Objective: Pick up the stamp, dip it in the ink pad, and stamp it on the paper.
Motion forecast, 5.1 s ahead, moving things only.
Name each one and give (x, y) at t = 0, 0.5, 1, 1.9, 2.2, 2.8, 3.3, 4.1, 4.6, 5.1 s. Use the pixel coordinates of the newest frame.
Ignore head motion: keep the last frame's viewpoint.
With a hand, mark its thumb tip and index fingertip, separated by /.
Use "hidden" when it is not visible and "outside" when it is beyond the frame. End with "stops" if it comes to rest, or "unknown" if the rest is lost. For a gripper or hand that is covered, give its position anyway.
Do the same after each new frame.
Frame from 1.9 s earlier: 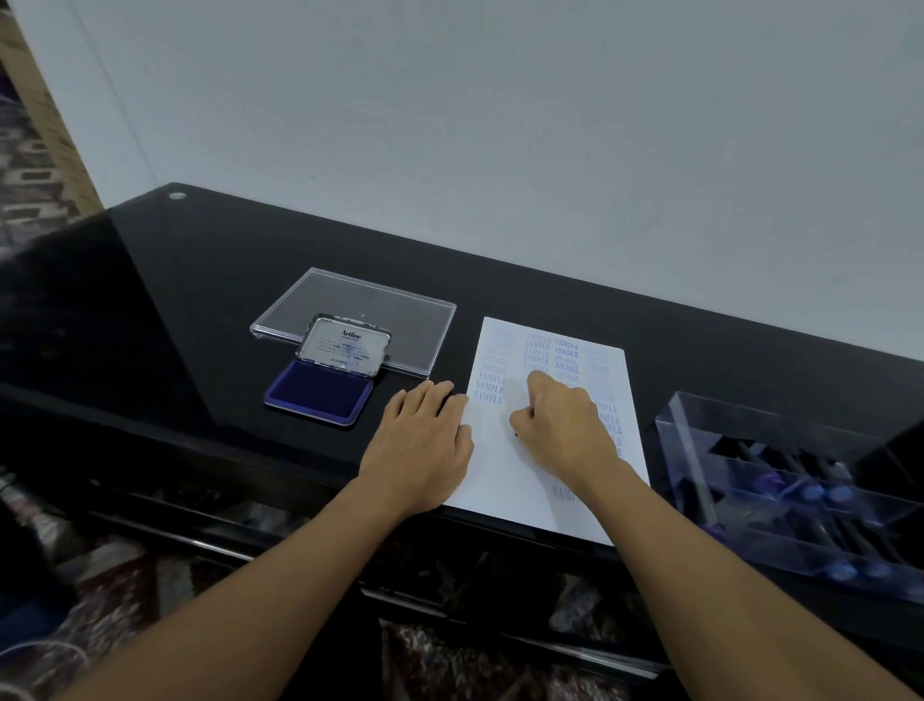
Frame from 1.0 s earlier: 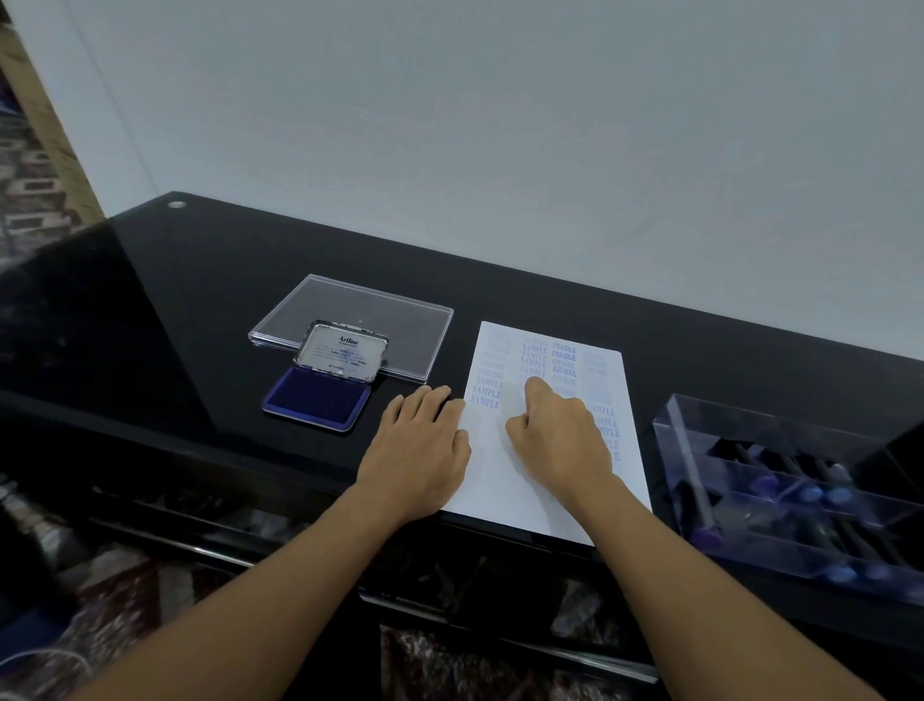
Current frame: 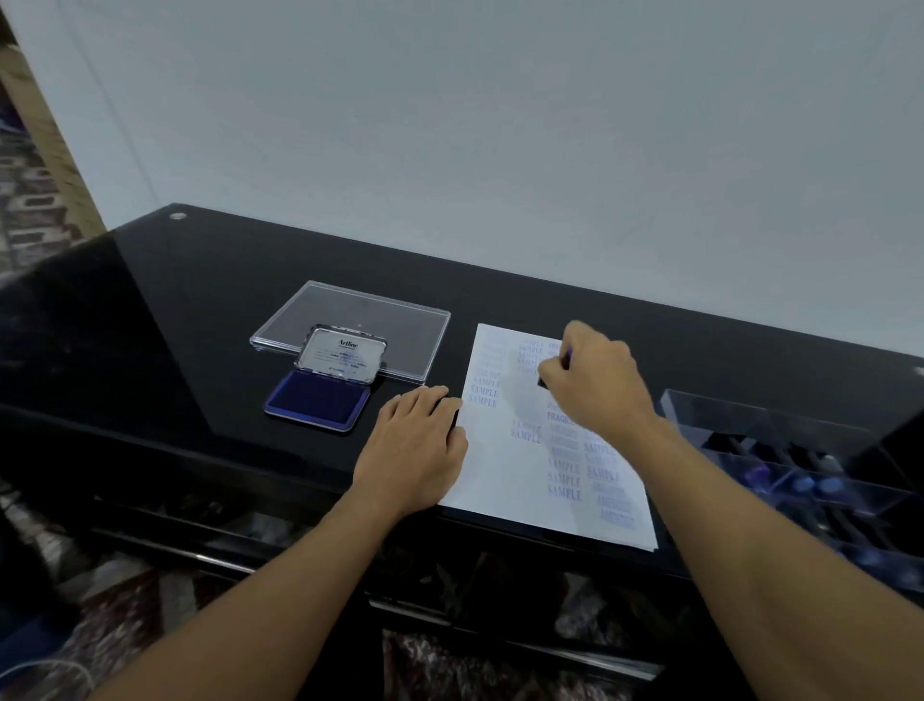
purple-handled rubber stamp: (553, 373) (568, 363) (592, 381) (704, 429) (690, 445) (710, 444) (722, 458) stops
purple-handled rubber stamp: (699, 516) (699, 516) (699, 516) (699, 516) (699, 516) (699, 516) (706, 520) (686, 427) (457, 403) (314, 359)
left hand: (455, 423)/(460, 395) (457, 422)/(462, 396) (456, 423)/(462, 395) (671, 440)/(671, 437) (672, 440)/(672, 437) (669, 447)/(662, 428) (643, 499)/(631, 472) (570, 446)/(563, 416) (343, 396)/(343, 377) (234, 384)/(229, 359)
right hand: (557, 361)/(572, 368) (571, 349)/(584, 361) (594, 365)/(605, 377) (706, 419)/(719, 416) (703, 428)/(719, 422) (734, 419)/(738, 428) (714, 494)/(691, 513) (674, 430)/(692, 426) (440, 413)/(453, 412) (299, 357)/(315, 361)

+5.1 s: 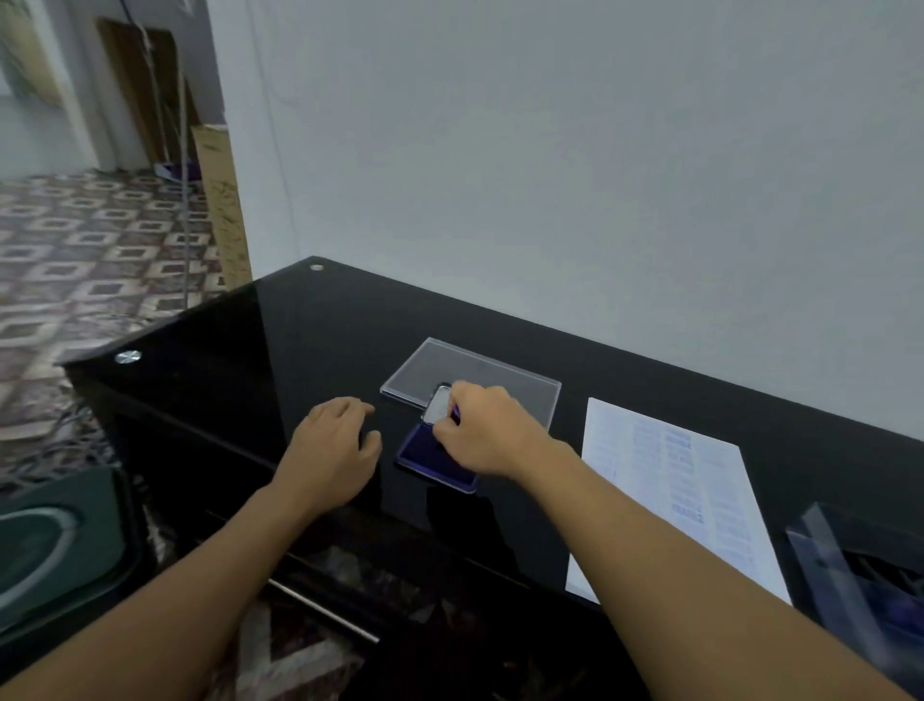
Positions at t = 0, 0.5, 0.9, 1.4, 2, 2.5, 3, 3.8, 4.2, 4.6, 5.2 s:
purple-handled rubber stamp: (453, 421) (428, 430) hidden hidden hidden (532, 437) (661, 470) (655, 510) (646, 521) stops
left hand: (372, 432)/(367, 407) (376, 438)/(373, 416) (374, 439)/(371, 421) (376, 438)/(371, 419) (374, 436)/(372, 412) (456, 438)/(452, 420) (581, 491)/(574, 468) (573, 506)/(573, 479) stops
right hand: (443, 418)/(458, 424) (419, 423)/(433, 426) (418, 419)/(431, 422) (426, 425)/(431, 425) (422, 420)/(433, 425) (524, 429)/(542, 441) (656, 458)/(674, 475) (649, 497)/(666, 515) (652, 504)/(668, 520) (652, 499)/(670, 518) (660, 506)/(672, 518)

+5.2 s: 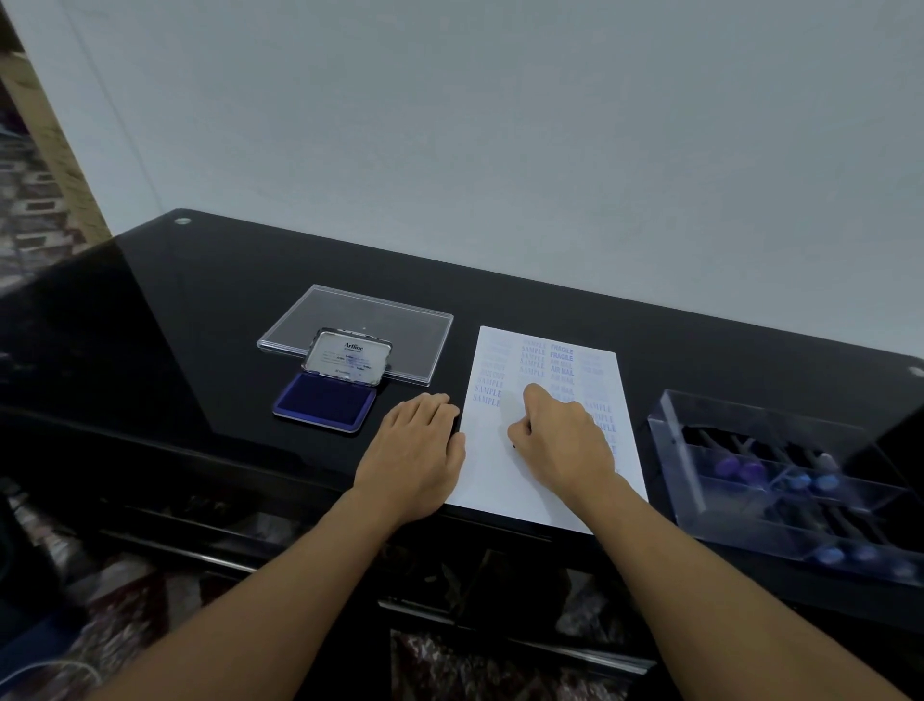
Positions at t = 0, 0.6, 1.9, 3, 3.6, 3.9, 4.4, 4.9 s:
purple-handled rubber stamp: (524, 431) (525, 431) (545, 371) (307, 375) hidden hidden hidden hidden
left hand: (458, 429)/(455, 404) (456, 428)/(456, 405) (424, 390)/(425, 373) (245, 388)/(239, 364) stops
right hand: (533, 414)/(541, 422) (529, 413)/(538, 424) (543, 355)/(555, 368) (295, 364)/(310, 376) (300, 370)/(306, 370) (307, 375)/(309, 372) (302, 370)/(308, 370) (300, 372)/(307, 372)

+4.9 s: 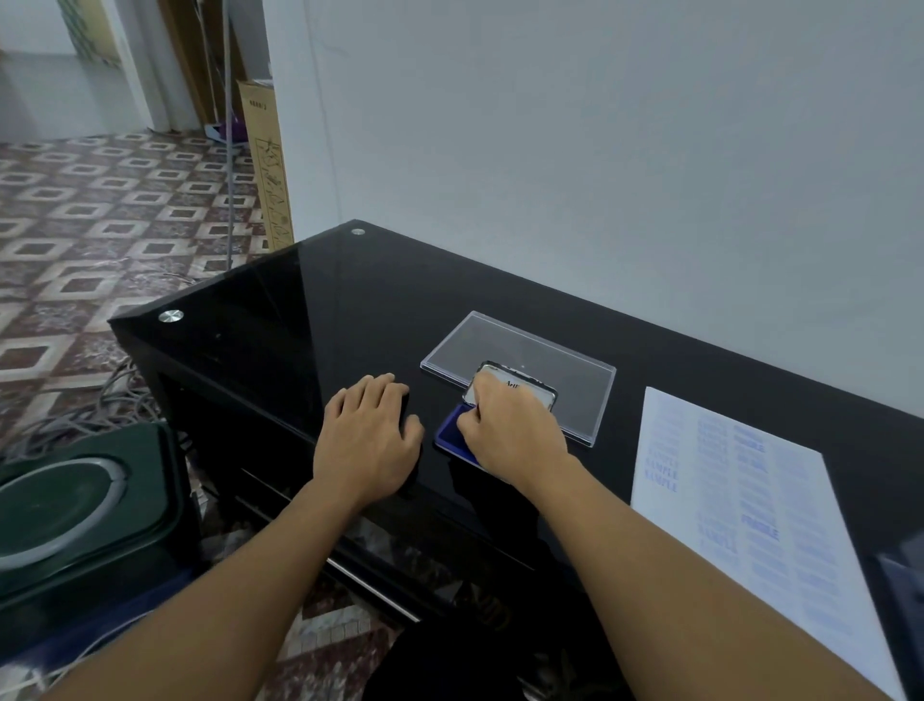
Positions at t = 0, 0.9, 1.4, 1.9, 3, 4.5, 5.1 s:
purple-handled rubber stamp: hidden (699, 482) (765, 521) (745, 543) hidden hidden (839, 474)
left hand: (411, 412)/(405, 385) (564, 443)/(557, 421) (643, 498)/(626, 459) (628, 511)/(624, 473) stops
right hand: (470, 407)/(478, 409) (690, 461)/(714, 483) (753, 497)/(779, 522) (729, 523)/(753, 545) (718, 526)/(732, 542) (718, 524)/(728, 533) (828, 452)/(849, 473)

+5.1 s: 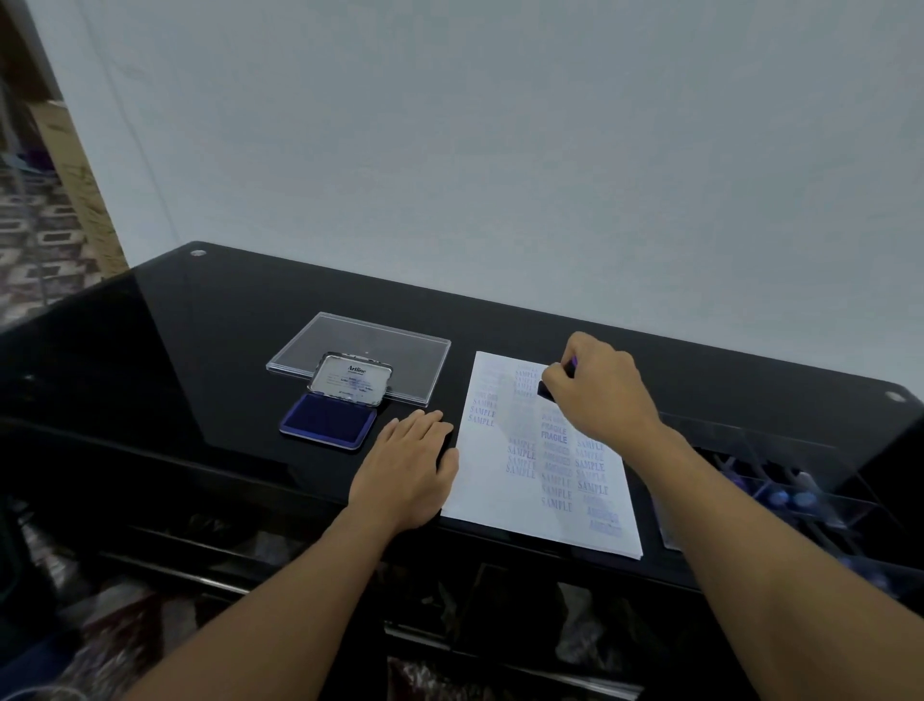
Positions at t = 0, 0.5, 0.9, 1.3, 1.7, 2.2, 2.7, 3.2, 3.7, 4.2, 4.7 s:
purple-handled rubber stamp: (559, 377) (560, 390) (581, 409) (653, 412) (709, 421) (687, 443) (685, 450) (691, 458) (699, 474) stops
blue-handled rubber stamp: (843, 556) (843, 556) (843, 556) (843, 556) (843, 556) (843, 556) (843, 556) (843, 556) (843, 556) (843, 556) (814, 557)
left hand: (450, 446)/(451, 420) (451, 446)/(450, 419) (449, 444)/(450, 422) (492, 436)/(486, 415) (595, 444)/(587, 420) (602, 475)/(596, 458) (606, 474)/(598, 457) (604, 476)/(598, 456) (609, 474)/(599, 456) (713, 471)/(705, 449) (745, 506)/(726, 476)
right hand: (556, 365)/(569, 376) (554, 376)/(567, 390) (570, 396)/(581, 411) (623, 400)/(640, 417) (699, 406)/(701, 422) (672, 431)/(677, 432) (675, 449)/(674, 440) (664, 447)/(670, 443) (687, 439)/(687, 445) (819, 483)/(807, 497) (826, 530)/(805, 550)

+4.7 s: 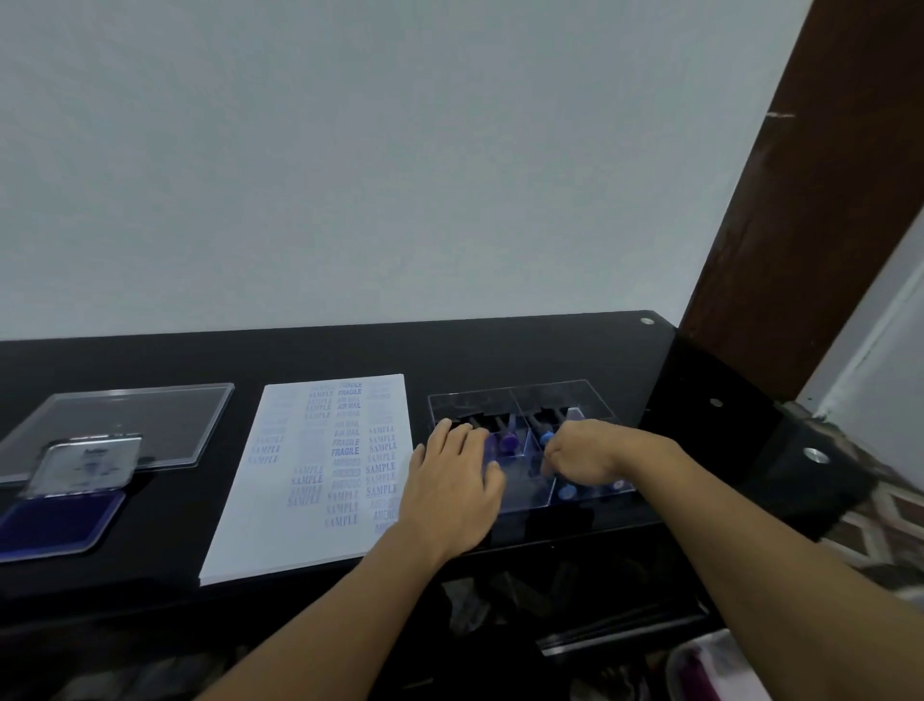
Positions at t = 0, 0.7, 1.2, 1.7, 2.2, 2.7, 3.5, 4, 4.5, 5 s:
blue-handled rubber stamp: (564, 481) (574, 439) (467, 401) (221, 440) (53, 477) (1, 500) hidden hidden hidden hidden
left hand: (493, 461)/(489, 436) (467, 448)/(465, 427) (303, 450)/(306, 422) (42, 503)/(52, 479) outside outside outside outside outside outside
right hand: (572, 455)/(568, 476) (559, 440)/(563, 438) (460, 405)/(460, 405) (209, 434)/(226, 435) (29, 484)/(50, 480) outside outside/(2, 499) outside/(1, 502) outside/(10, 501) (2, 488)/(13, 493)

